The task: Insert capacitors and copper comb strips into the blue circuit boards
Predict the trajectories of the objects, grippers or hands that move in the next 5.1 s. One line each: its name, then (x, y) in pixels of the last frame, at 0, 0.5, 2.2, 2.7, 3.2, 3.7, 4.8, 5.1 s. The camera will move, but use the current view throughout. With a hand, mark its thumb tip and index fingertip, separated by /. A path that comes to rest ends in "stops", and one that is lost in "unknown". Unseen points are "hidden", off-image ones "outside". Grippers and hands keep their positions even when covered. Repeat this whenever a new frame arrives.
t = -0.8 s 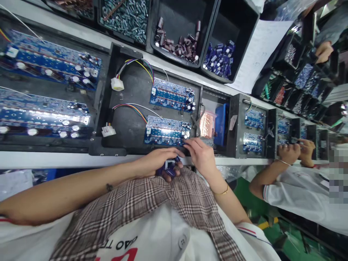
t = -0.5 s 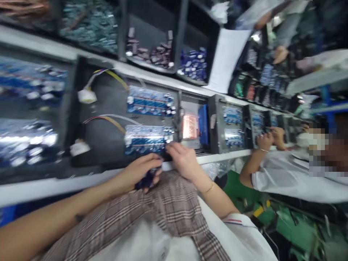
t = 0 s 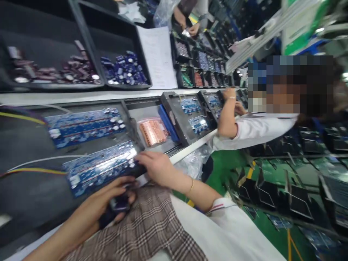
bunch of brown capacitors: hidden hidden hidden (64, 182) (73, 189) (68, 175) (40, 187) (35, 188)
single brown capacitor: hidden hidden hidden hidden (88, 166) (97, 136) (77, 140) (75, 141)
right hand: (143, 165)/(134, 161) (140, 159)/(136, 156) (145, 163)/(141, 161) (143, 168)/(136, 166) (91, 169)/(80, 158) (95, 135)/(95, 136) (75, 139)/(78, 138) (74, 140)/(79, 139)

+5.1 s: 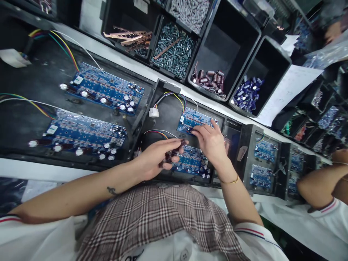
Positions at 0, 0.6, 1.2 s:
single brown capacitor: (191, 131) (185, 130) (184, 131)
right hand: (194, 132)/(192, 130) (186, 132)/(182, 131) (185, 129)/(180, 127)

